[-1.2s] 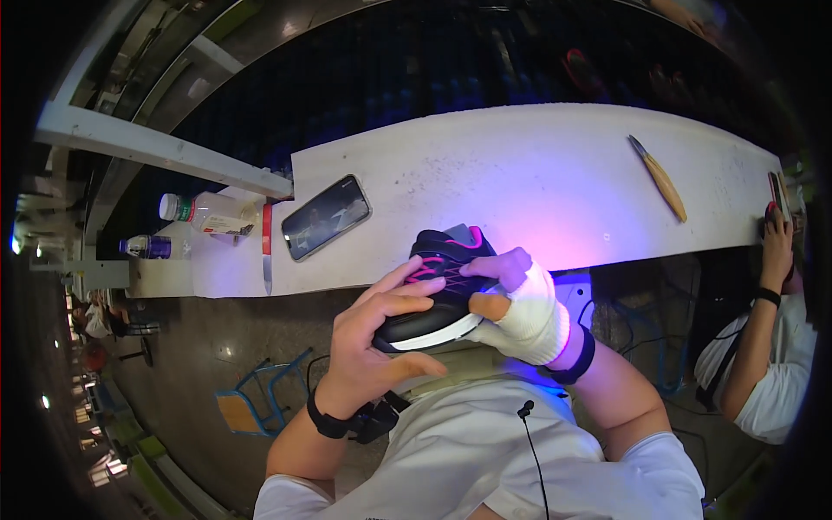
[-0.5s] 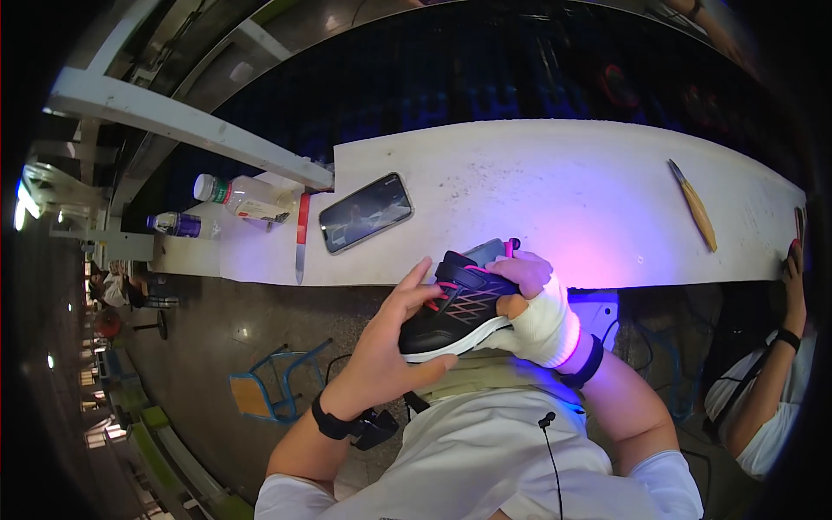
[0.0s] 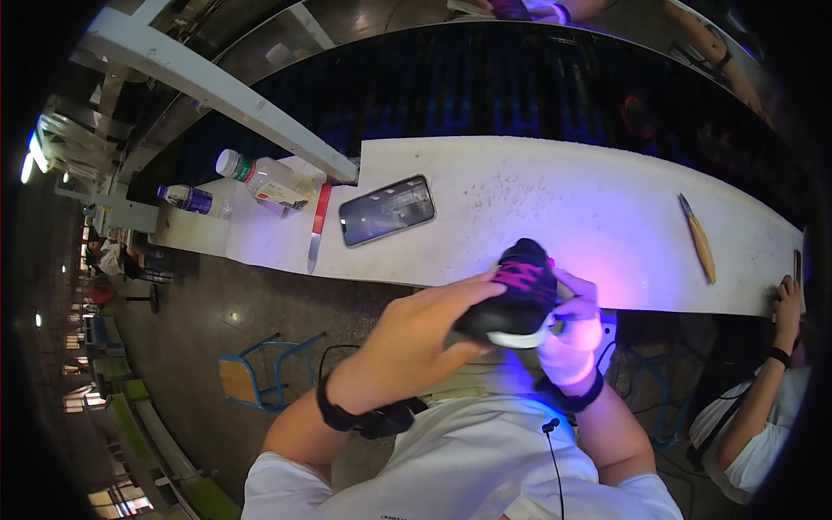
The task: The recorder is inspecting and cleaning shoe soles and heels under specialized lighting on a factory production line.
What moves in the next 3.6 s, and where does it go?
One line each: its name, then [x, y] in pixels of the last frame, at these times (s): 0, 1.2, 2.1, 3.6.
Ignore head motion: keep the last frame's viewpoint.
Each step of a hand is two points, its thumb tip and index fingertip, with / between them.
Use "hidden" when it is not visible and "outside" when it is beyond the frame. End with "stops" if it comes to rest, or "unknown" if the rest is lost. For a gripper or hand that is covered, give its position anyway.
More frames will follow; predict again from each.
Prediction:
black and pink sneaker with white sole: [516, 296] [590, 306] [593, 263] [550, 291]
left hand: [493, 350]/[497, 278] [591, 366]/[572, 336] [597, 311]/[599, 223] [554, 354]/[548, 276]
right hand: [511, 339]/[554, 307] [592, 383]/[620, 344] [600, 309]/[607, 225] [558, 323]/[581, 246]

